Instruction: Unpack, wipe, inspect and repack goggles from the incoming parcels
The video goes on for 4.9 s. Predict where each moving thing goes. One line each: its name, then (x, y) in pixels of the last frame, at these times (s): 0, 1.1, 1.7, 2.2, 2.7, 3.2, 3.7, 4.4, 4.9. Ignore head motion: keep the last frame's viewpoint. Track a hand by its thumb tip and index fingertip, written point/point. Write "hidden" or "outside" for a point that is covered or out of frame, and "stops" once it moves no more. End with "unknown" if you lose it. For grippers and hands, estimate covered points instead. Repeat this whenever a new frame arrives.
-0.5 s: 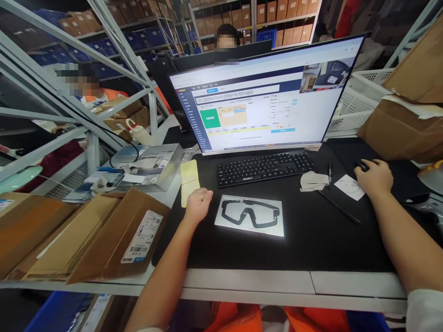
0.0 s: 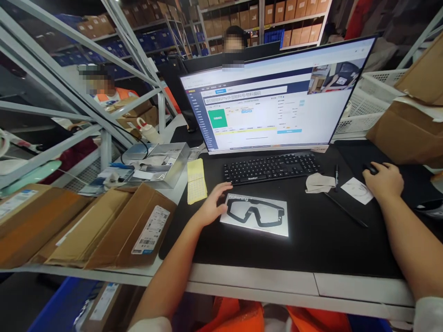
goggles retail box: (255, 214) (270, 182) (292, 207) (285, 211) (254, 246) stops
yellow sticker sheet: (197, 181) (197, 181) (197, 181) (194, 185) (198, 173) (223, 181) (221, 175) (210, 181) (182, 204)
black computer mouse: (374, 169) hidden (373, 179) stops
left hand: (228, 209)/(233, 190) (244, 218)/(245, 187) (213, 181)/(211, 172) (186, 162)/(183, 160) (199, 171)/(199, 161) (225, 194)/(229, 179) (226, 197)/(232, 172) (228, 198)/(235, 175) (215, 187)/(218, 169)
right hand: (365, 169)/(371, 162) (276, 225)/(276, 194) (276, 239)/(281, 225) (277, 238)/(273, 219) (300, 219)/(296, 209) (233, 186)/(241, 193) (237, 184)/(236, 187) (238, 188)/(242, 194) (260, 186)/(260, 186)

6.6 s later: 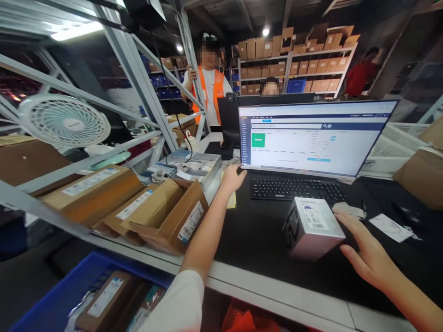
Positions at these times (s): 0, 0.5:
left hand: (245, 171)/(242, 165) (324, 256)/(316, 206)
right hand: (339, 243)/(335, 215) (320, 239)/(310, 226)

